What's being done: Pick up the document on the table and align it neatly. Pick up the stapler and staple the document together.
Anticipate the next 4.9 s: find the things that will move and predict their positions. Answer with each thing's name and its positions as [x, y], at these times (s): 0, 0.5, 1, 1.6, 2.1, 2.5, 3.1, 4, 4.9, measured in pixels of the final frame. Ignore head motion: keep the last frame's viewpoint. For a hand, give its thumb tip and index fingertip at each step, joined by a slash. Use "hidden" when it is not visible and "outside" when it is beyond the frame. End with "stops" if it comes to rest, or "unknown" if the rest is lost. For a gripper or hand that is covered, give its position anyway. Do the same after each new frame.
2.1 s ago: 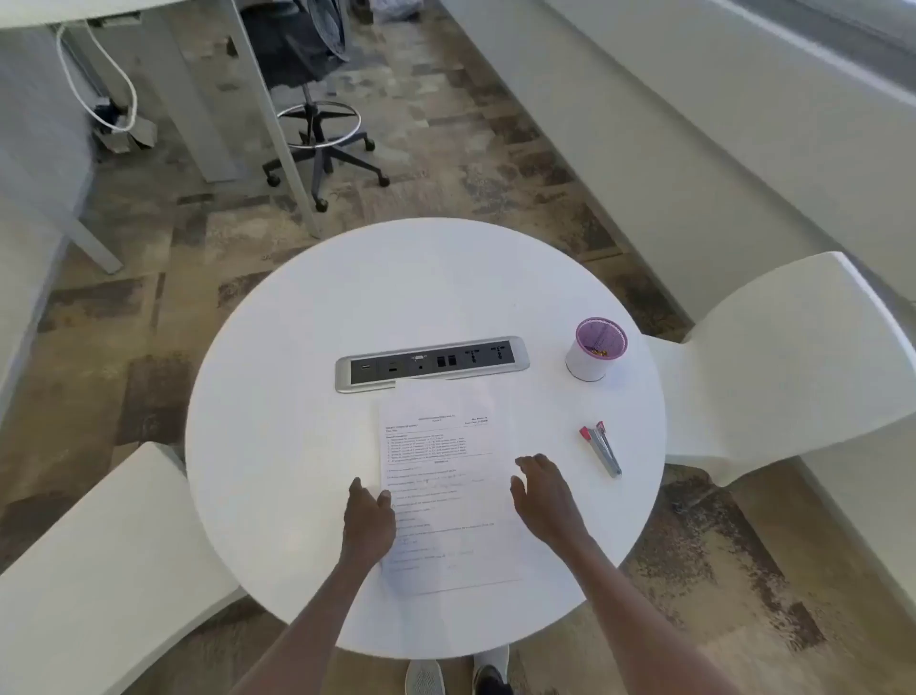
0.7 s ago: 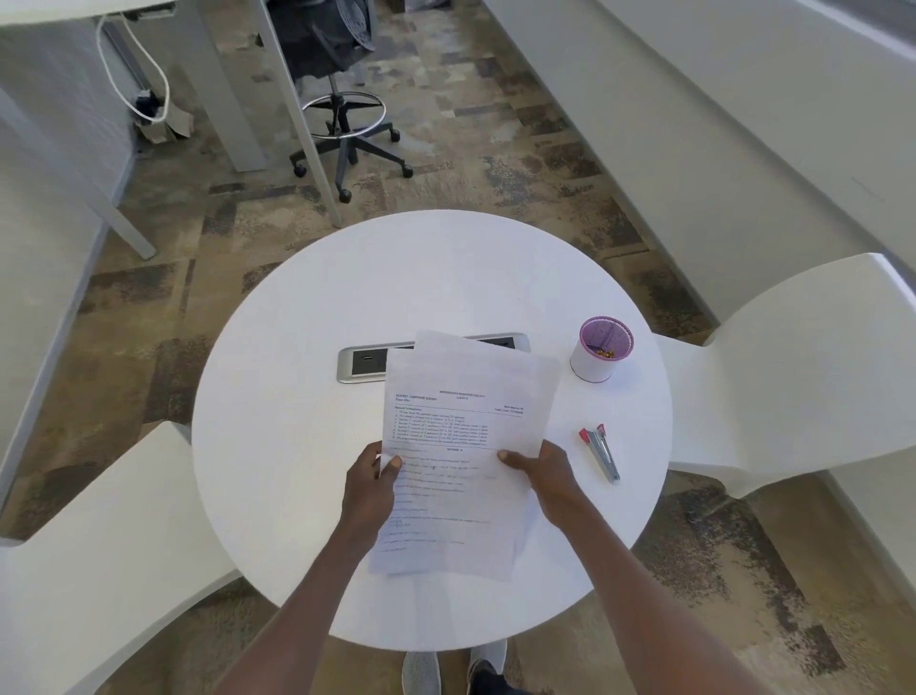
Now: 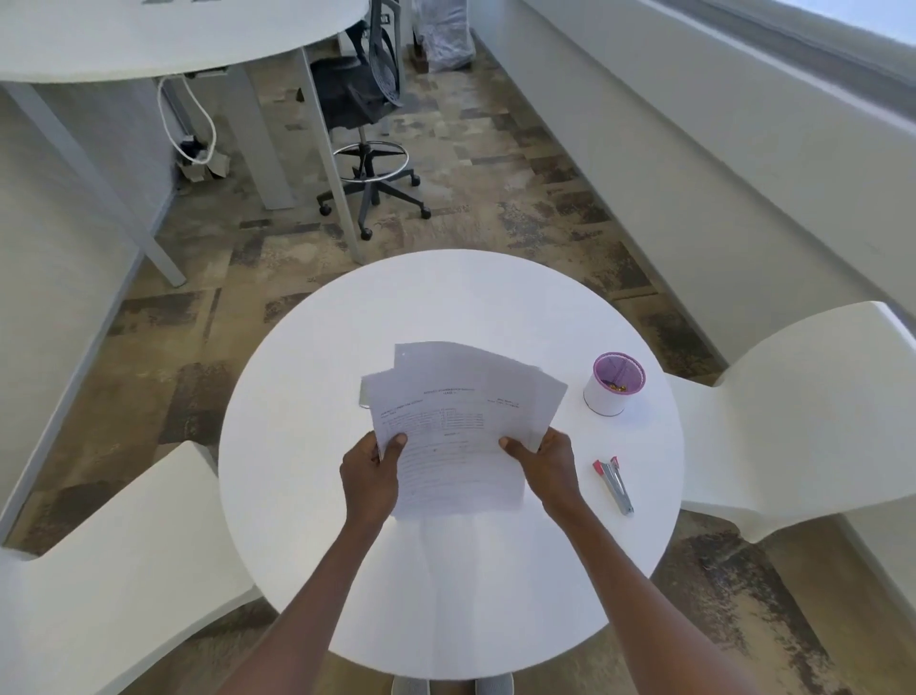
stack of printed white papers: [458, 433] [463, 404] [446, 402] [467, 390] [463, 403] [463, 423] [459, 424] [463, 418] [434, 393]
small silver and red stapler: [614, 484] [614, 484] [614, 484] [614, 484] [614, 484] [614, 484] [611, 475] [591, 461] [496, 416]
left hand: [401, 437]/[400, 450] [406, 387]/[408, 404] [437, 389]/[448, 375] [427, 429]/[428, 435] [446, 413]/[436, 413] [452, 433]/[439, 430] [451, 441]/[436, 438] [450, 431]/[437, 425] [437, 405]/[418, 390]
right hand: [504, 442]/[507, 431] [516, 407]/[534, 386] [463, 356]/[461, 387] [464, 390]/[481, 373] [467, 420]/[477, 403] [505, 421]/[507, 423] [605, 501]/[622, 491] [601, 463]/[598, 465] [490, 424]/[483, 410]

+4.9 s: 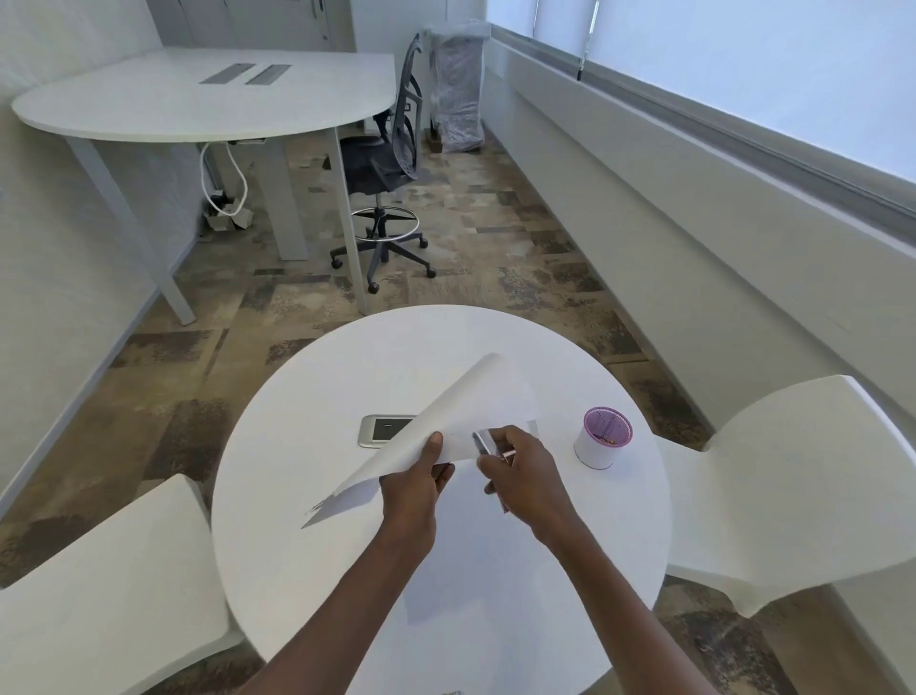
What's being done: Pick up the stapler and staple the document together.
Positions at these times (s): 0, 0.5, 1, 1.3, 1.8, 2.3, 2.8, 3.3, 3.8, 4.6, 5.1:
stack of printed white papers: [435, 427] [419, 391] [408, 353] [399, 350] [412, 355] [421, 368] [391, 390] [393, 389] [423, 383] [432, 388] [438, 380]
small silver and red stapler: [491, 450] [462, 421] [433, 394] [428, 397] [438, 410] [439, 397] [417, 387] [420, 383] [485, 397] [478, 407] [472, 398]
left hand: [437, 437]/[420, 424] [436, 413]/[421, 399] [421, 393]/[429, 396] [411, 389]/[414, 390] [412, 389]/[411, 386] [416, 384]/[404, 375] [424, 386]/[427, 383] [421, 385]/[429, 389] [425, 391]/[417, 388] [443, 389]/[450, 405] [431, 413]/[431, 406]
right hand: [486, 457]/[480, 445] [457, 424]/[453, 423] [437, 393]/[434, 384] [435, 394]/[431, 385] [446, 401]/[444, 387] [438, 397]/[442, 382] [432, 400]/[429, 385] [434, 402]/[436, 384] [484, 400]/[484, 396] [457, 391]/[469, 390] [455, 379]/[466, 383]

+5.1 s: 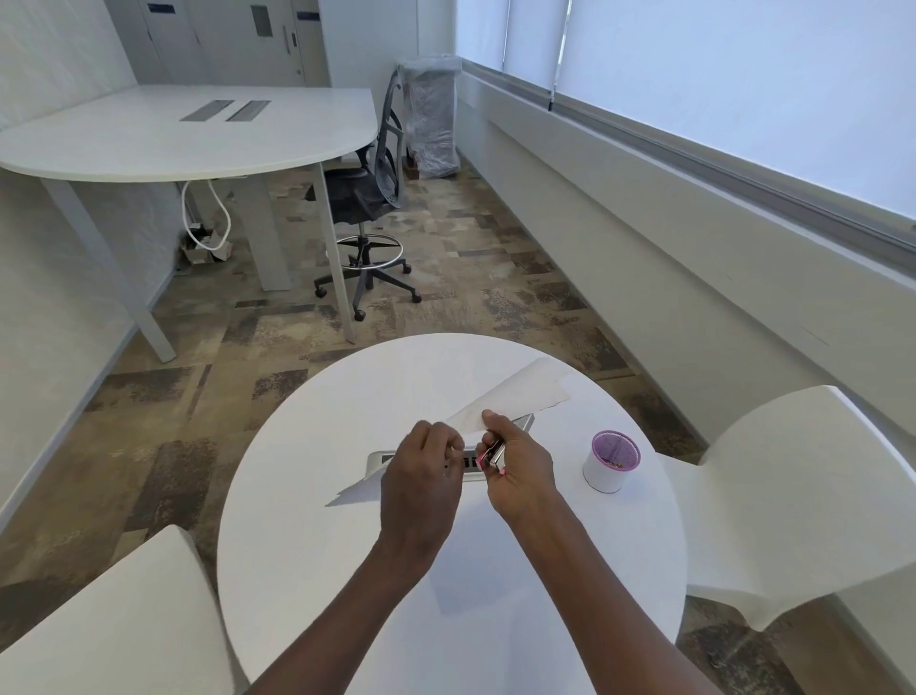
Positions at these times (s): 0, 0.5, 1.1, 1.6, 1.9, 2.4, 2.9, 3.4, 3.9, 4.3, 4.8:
stack of printed white papers: [461, 421] [458, 436] [463, 476] [462, 448] [458, 461] [453, 467] [462, 461] [466, 470] [469, 456] [467, 463] [463, 465]
small silver and red stapler: [504, 441] [493, 441] [481, 437] [487, 429] [482, 429] [482, 433] [491, 426] [499, 420] [501, 425] [500, 425] [496, 432]
left hand: [456, 456]/[457, 449] [444, 414]/[449, 400] [443, 409]/[449, 420] [457, 410]/[463, 404] [465, 413]/[457, 419] [469, 421]/[462, 426] [472, 419]/[471, 421] [469, 409]/[473, 404] [471, 411]/[474, 410] [468, 414]/[472, 415] [471, 413]/[476, 407]
right hand: [478, 419]/[488, 423] [471, 406]/[472, 413] [468, 439]/[468, 415] [477, 426]/[480, 403] [472, 428]/[472, 404] [472, 429]/[472, 409] [473, 431]/[479, 408] [492, 415]/[500, 404] [489, 429]/[486, 410] [488, 431]/[485, 408] [486, 439]/[481, 416]

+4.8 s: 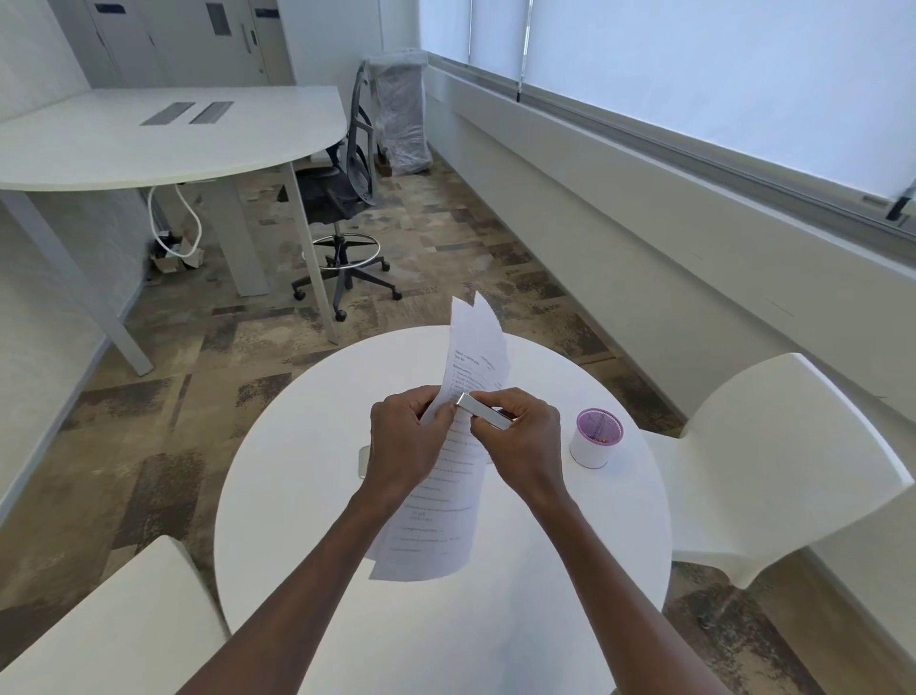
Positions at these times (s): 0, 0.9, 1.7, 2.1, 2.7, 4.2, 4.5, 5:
stack of printed white papers: [454, 444] [451, 435] [445, 463] [435, 496] [459, 537] [480, 567] [477, 567] [478, 577]
small silver and red stapler: [484, 411] [486, 397] [485, 418] [478, 489] [475, 542] [487, 529] [485, 538] [483, 537]
left hand: [459, 394]/[463, 388] [466, 390]/[466, 373] [437, 389]/[440, 400] [433, 434]/[414, 460] [455, 516]/[459, 525] [474, 535]/[481, 544] [477, 540]/[480, 557] [471, 551]/[481, 564]
right hand: [475, 418]/[468, 397] [475, 401]/[471, 381] [475, 419]/[476, 407] [471, 472]/[473, 473] [469, 528]/[466, 532] [489, 531]/[497, 546] [486, 539]/[489, 556] [490, 550]/[498, 550]

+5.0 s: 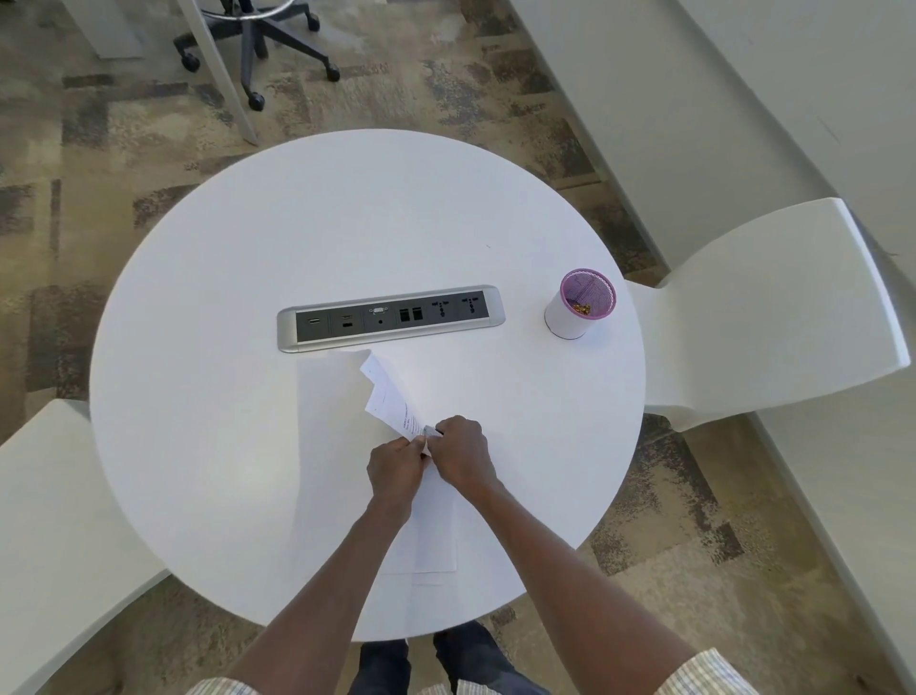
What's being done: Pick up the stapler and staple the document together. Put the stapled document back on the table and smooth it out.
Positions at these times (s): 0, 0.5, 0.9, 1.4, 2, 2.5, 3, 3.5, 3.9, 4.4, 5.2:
stack of printed white papers: [426, 473] [425, 475] [419, 468] [393, 457] [358, 454] [334, 424] [324, 437] [349, 437] [343, 448] [339, 440] [339, 440]
small silver and red stapler: [434, 436] [437, 439] [465, 446] [534, 411] [547, 406] [552, 419] stops
left hand: [420, 442]/[430, 462] [420, 447]/[432, 456] [413, 448]/[420, 448] [372, 441]/[380, 463] [326, 432]/[316, 466] [270, 419]/[282, 434] [200, 431]/[214, 430] [263, 424]/[255, 420] [264, 430]/[257, 424] [328, 398]/[311, 379] [402, 396]/[376, 370]
right hand: [442, 443]/[452, 449] [443, 440]/[448, 456] [461, 436]/[459, 443] [534, 424]/[536, 414] [545, 421]/[561, 411] [382, 402]/[381, 406] [370, 428]/[386, 421] [400, 422]/[405, 395] [397, 428]/[400, 404] [459, 435]/[456, 438] [455, 425]/[453, 441]

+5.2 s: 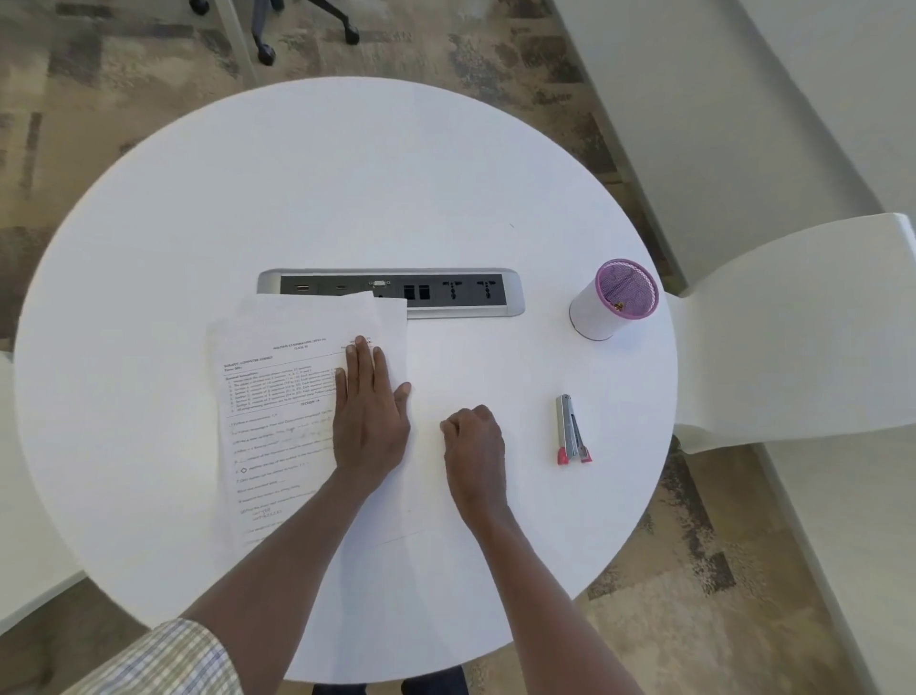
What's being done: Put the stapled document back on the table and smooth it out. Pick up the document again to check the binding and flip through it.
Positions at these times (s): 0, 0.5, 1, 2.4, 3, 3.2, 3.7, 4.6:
stack of printed white papers: [318, 427] [318, 427] [318, 427] [318, 427] [318, 427] [318, 427] [318, 427] [340, 427]
left hand: [398, 387]/[370, 353] [392, 377]/[372, 349] [391, 376]/[372, 349] [391, 379]/[372, 350] [390, 382]/[372, 352] [390, 382]/[373, 353] [386, 382]/[372, 351] [252, 375]/[197, 383]
right hand: [458, 427]/[454, 445] [478, 420]/[467, 410] [470, 413]/[464, 420] [516, 368]/[511, 371] [648, 312]/[633, 313] [654, 316]/[635, 317] [617, 310]/[608, 299] [384, 418]/[400, 402]

